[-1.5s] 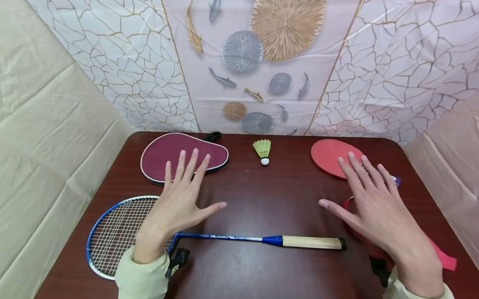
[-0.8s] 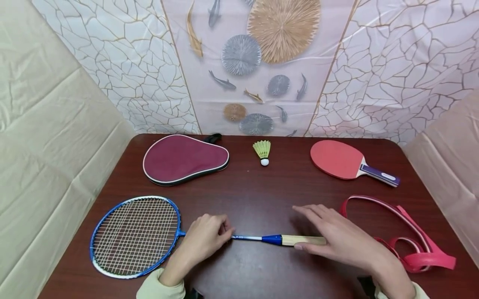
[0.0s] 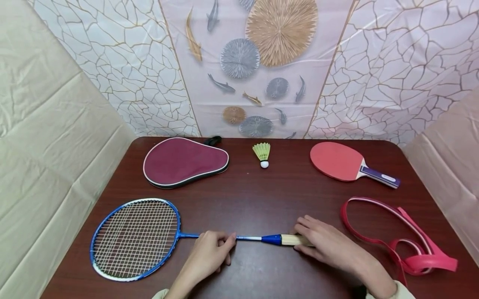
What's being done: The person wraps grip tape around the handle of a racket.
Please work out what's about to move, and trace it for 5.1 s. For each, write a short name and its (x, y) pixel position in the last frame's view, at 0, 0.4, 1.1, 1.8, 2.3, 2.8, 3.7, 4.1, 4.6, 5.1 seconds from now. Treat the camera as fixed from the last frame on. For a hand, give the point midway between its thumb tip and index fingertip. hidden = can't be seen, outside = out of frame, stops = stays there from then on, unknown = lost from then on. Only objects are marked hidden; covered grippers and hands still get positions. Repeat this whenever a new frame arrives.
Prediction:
blue and white badminton racket: (191, 236) (192, 223) (176, 216) (177, 209) (178, 207) (177, 205) (180, 205) (177, 207) stops
red grip tape: (408, 237) (408, 237) (408, 237) (408, 237) (375, 236) (368, 237) (357, 204) (357, 204) (362, 205) (369, 208)
left hand: (240, 243) (251, 233) (268, 225) (271, 226) (270, 227) (269, 227) (269, 227) (269, 225) (277, 227) (280, 227)
right hand: (296, 242) (297, 238) (295, 236) (329, 217) (353, 201) (372, 254) (301, 227) (292, 223) stops

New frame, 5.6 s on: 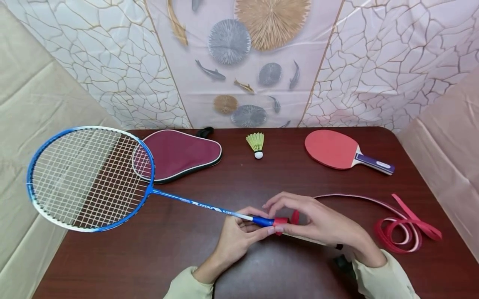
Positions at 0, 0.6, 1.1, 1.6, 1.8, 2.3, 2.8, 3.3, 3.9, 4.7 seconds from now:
blue and white badminton racket: (165, 194) (162, 206) (156, 214) (151, 213) (152, 211) (155, 198) (159, 192) (161, 204) (155, 210) (161, 207)
left hand: (275, 222) (278, 229) (274, 226) (269, 222) (269, 221) (264, 219) (270, 222) (269, 220) (266, 220) (270, 224)
right hand: (278, 224) (282, 228) (282, 228) (276, 221) (273, 221) (271, 218) (270, 214) (265, 219) (269, 223) (280, 238)

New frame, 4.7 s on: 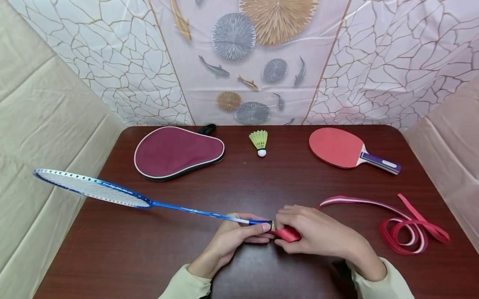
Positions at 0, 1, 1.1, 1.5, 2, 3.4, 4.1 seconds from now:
blue and white badminton racket: (164, 205) (158, 205) (160, 206) (158, 203) (159, 206) (157, 214) (153, 215)
left hand: (274, 224) (271, 222) (271, 222) (270, 223) (272, 223) (274, 231) (275, 234)
right hand: (284, 238) (276, 219) (276, 218) (273, 219) (274, 223) (280, 238) (281, 224)

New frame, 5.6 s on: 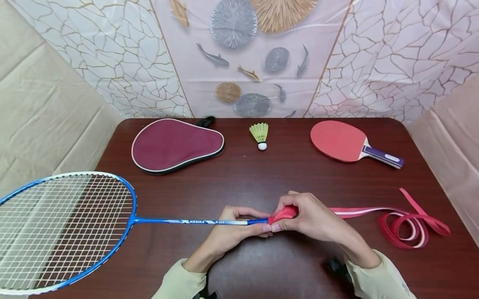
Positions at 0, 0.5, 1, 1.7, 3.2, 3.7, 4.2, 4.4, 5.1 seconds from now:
blue and white badminton racket: (149, 221) (144, 223) (147, 222) (141, 218) (156, 144) (155, 155) (156, 159) (157, 155) (159, 146)
red grip tape: (367, 210) (366, 207) (367, 204) (366, 203) (362, 200) (362, 199) (365, 193) stops
left hand: (274, 222) (275, 223) (278, 228) (270, 217) (269, 175) (271, 179) (275, 182) (277, 183) (279, 186)
right hand: (278, 224) (286, 223) (282, 221) (277, 220) (275, 184) (274, 186) (279, 188) (285, 193) (287, 189)

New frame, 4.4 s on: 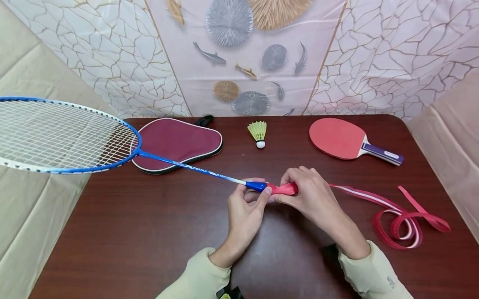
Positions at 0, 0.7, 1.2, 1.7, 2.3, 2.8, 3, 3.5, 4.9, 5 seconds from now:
blue and white badminton racket: (153, 157) (155, 148) (160, 156) (160, 155) (151, 161) (147, 171) (140, 183) (146, 177) (159, 163) (158, 162)
left hand: (273, 185) (275, 188) (278, 189) (280, 191) (276, 187) (277, 191) (279, 191) (279, 190) (286, 197) (285, 197)

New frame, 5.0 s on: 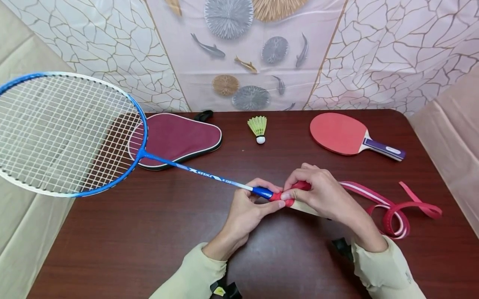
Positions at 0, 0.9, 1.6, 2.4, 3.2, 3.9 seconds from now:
blue and white badminton racket: (156, 159) (163, 152) (161, 146) (165, 153) stops

